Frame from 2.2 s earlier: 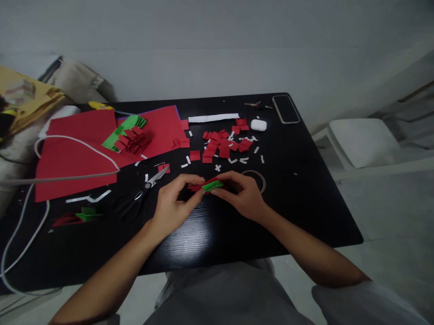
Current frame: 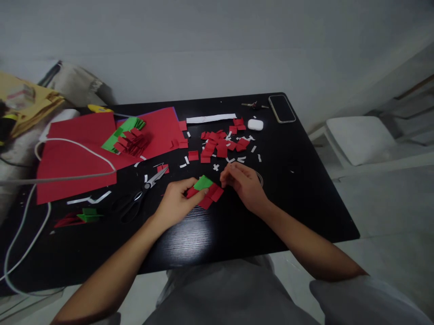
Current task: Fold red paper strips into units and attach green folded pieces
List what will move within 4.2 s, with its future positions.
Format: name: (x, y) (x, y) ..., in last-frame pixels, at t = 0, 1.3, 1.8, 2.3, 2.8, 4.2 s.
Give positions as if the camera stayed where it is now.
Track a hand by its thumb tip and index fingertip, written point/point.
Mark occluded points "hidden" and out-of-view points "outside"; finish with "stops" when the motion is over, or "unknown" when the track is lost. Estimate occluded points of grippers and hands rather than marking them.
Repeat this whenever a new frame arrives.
red and green folded paper unit: (205, 191) (205, 189) (206, 194) (207, 195) (203, 192) (192, 189)
thin roll of tape: (252, 180) (252, 180) (252, 180) (252, 180) (252, 180) (230, 174)
left hand: (206, 190)/(202, 197) (207, 188)/(206, 186) (208, 189)/(201, 180) (208, 191)/(201, 186) (204, 187)/(199, 181) (128, 207)/(128, 202)
right hand: (225, 165)/(225, 177) (209, 187)/(209, 183) (211, 189)/(213, 177) (212, 189)/(214, 181) (210, 192)/(211, 177) (231, 173)/(225, 153)

